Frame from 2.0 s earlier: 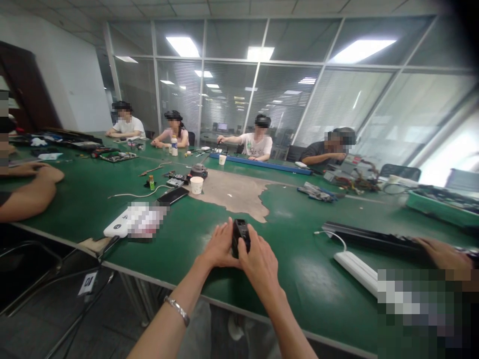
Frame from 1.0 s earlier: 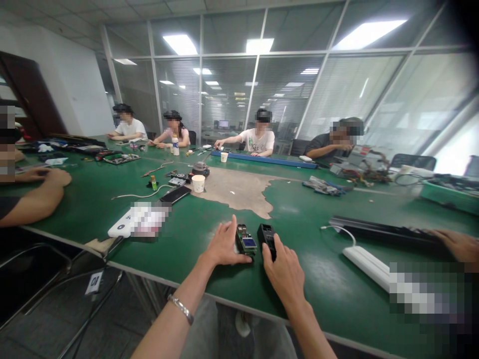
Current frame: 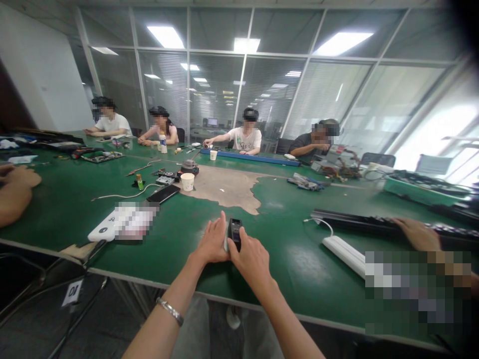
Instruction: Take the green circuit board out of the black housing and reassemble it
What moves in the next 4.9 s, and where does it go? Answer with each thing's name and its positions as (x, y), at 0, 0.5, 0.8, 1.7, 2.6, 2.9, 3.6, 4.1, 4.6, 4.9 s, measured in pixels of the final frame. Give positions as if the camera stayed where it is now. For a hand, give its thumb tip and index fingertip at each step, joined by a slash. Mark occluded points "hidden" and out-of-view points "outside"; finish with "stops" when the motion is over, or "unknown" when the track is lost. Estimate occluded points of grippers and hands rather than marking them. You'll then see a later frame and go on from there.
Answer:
black plastic housing: (235, 233) (236, 231) (259, 227) (240, 228) (242, 223) (259, 231) (260, 233) (236, 229) (232, 235) (245, 221)
left hand: (232, 251)/(224, 213) (237, 256)/(225, 213) (242, 260)/(228, 215) (239, 256)/(225, 213) (239, 257)/(222, 213) (241, 258)/(227, 219) (242, 259)/(229, 223) (236, 255)/(224, 217) (232, 251)/(221, 214) (239, 258)/(222, 213)
right hand: (233, 240)/(241, 229) (238, 234)/(243, 222) (261, 232)/(267, 223) (242, 231)/(247, 220) (244, 230)/(249, 217) (260, 240)/(267, 226) (260, 241)/(267, 228) (237, 235)/(243, 221) (232, 242)/(239, 230) (247, 229)/(251, 215)

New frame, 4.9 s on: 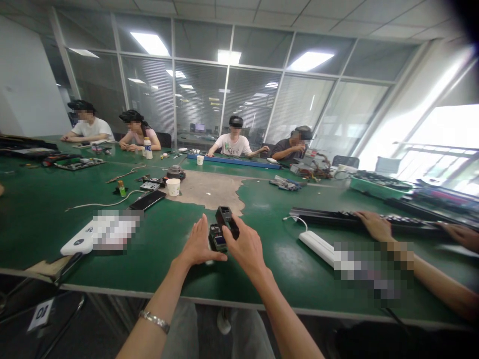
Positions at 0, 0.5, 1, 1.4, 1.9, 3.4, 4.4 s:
black plastic housing: (227, 222) (240, 238) (236, 230) (220, 232) (216, 237) (240, 236) (218, 236)
left hand: (223, 259)/(206, 216) (224, 259)/(209, 217) (223, 259)/(209, 216) (221, 256)/(206, 216) (213, 252)/(208, 216) (223, 260)/(212, 220) (210, 250)/(211, 224)
right hand: (228, 229)/(232, 216) (240, 243)/(248, 231) (238, 236)/(243, 224) (220, 236)/(227, 224) (213, 243)/(221, 231) (241, 242)/(245, 229) (214, 244)/(222, 231)

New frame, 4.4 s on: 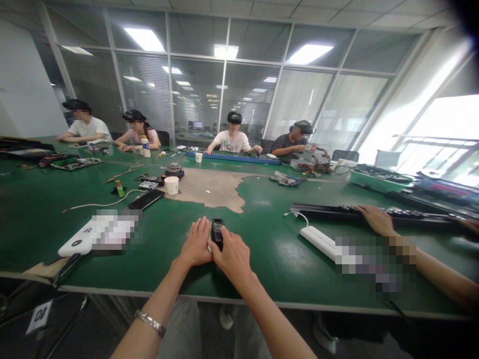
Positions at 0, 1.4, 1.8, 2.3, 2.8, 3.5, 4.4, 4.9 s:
black plastic housing: (218, 233) (239, 228) (220, 228) (218, 230) (219, 233) (241, 230) (222, 228) (218, 234)
left hand: (210, 248)/(210, 222) (226, 254)/(214, 222) (219, 253)/(210, 219) (216, 248)/(207, 215) (219, 255)/(207, 214) (226, 255)/(217, 222) (222, 253)/(210, 215) (213, 248)/(209, 216)
right hand: (214, 242)/(222, 228) (239, 236)/(243, 221) (220, 234)/(226, 220) (216, 238)/(223, 223) (216, 240)/(224, 226) (242, 237)/(249, 223) (221, 230)/(226, 221) (215, 241)/(222, 234)

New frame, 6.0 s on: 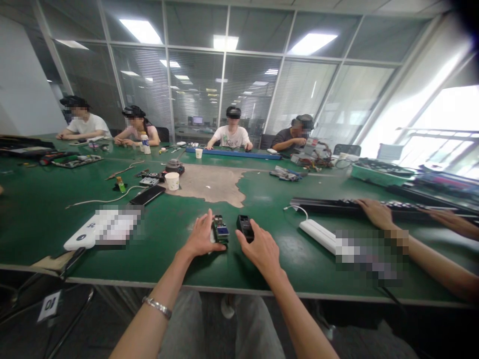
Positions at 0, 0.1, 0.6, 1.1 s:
black plastic housing: (245, 228) (244, 228) (223, 223) (216, 227)
left hand: (225, 250)/(212, 210) (224, 249)/(212, 209) (224, 249)/(209, 209) (213, 239)/(208, 209)
right hand: (241, 232)/(251, 221) (242, 233)/(251, 220) (225, 224)/(229, 212) (215, 233)/(222, 221)

